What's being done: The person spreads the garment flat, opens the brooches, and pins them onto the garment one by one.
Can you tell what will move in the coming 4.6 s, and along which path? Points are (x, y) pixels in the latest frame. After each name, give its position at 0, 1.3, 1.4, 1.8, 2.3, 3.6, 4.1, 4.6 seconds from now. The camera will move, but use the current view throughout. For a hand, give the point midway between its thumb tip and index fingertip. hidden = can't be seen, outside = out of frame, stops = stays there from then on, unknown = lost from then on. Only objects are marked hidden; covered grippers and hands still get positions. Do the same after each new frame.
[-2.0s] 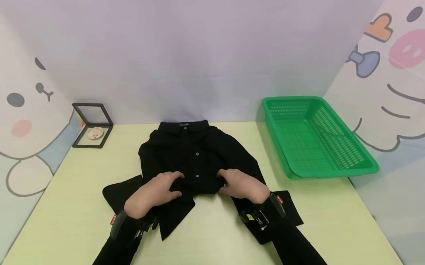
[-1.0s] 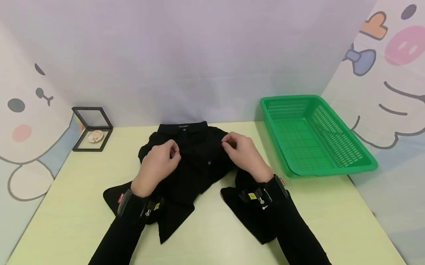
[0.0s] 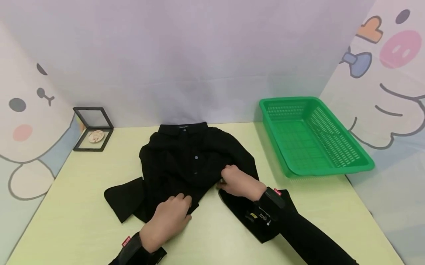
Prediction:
black button-up shirt: (197, 171) (199, 174) (200, 176) (201, 178) (201, 180) (195, 182) (189, 183) (190, 183)
left hand: (192, 212) (145, 175) (153, 178) (147, 186) (159, 186) (186, 204) (174, 206) (171, 201)
right hand: (225, 185) (261, 162) (258, 168) (260, 182) (252, 183) (229, 198) (270, 204) unknown

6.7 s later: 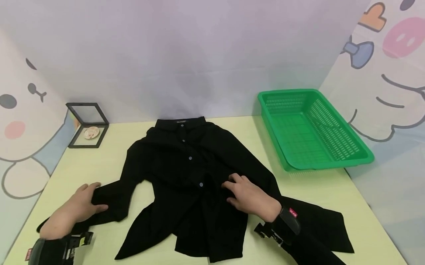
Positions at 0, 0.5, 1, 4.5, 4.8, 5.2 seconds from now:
right hand: (229, 193) (228, 193) (228, 193) (227, 188) (226, 182) (231, 179)

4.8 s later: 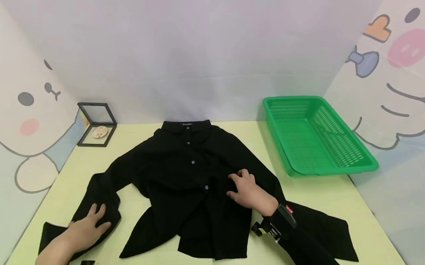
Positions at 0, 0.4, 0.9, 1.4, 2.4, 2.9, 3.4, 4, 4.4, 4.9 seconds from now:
right hand: (230, 184) (235, 181) (223, 164) (230, 163) (238, 228) (255, 220) (260, 217) (240, 190) (235, 190) (227, 167)

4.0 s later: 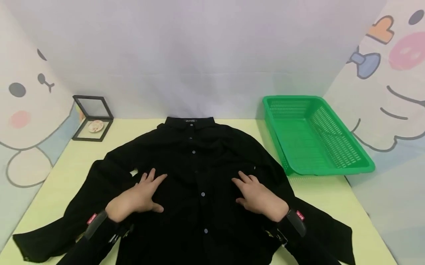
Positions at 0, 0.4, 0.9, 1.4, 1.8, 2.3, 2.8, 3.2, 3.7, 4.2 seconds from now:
left hand: (170, 192) (162, 179) (170, 162) (183, 159) (185, 151) (178, 183) (170, 218) (163, 222) (180, 226) (185, 214)
right hand: (238, 189) (233, 189) (225, 165) (217, 158) (219, 151) (226, 182) (237, 208) (240, 211) (240, 208) (226, 199)

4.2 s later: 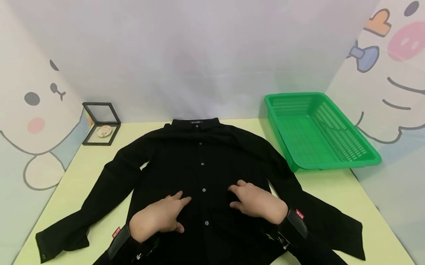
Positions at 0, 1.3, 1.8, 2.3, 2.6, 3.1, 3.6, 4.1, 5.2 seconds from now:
left hand: (192, 212) (175, 177) (174, 187) (174, 193) (175, 190) (172, 187) (175, 158) (171, 165) unknown
right hand: (232, 196) (235, 166) (237, 174) (238, 176) (234, 184) (238, 177) (235, 161) (244, 166) (237, 161)

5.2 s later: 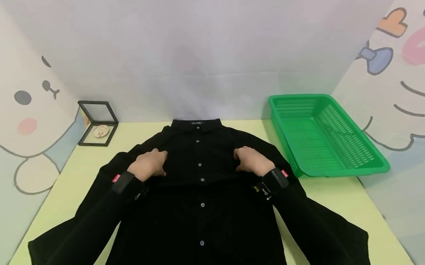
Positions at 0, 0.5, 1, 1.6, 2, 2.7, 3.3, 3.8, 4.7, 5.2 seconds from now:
right hand: (239, 165) (241, 177) (224, 134) (222, 127) (226, 105) (241, 124) (253, 127) (255, 126) (261, 129) (234, 157)

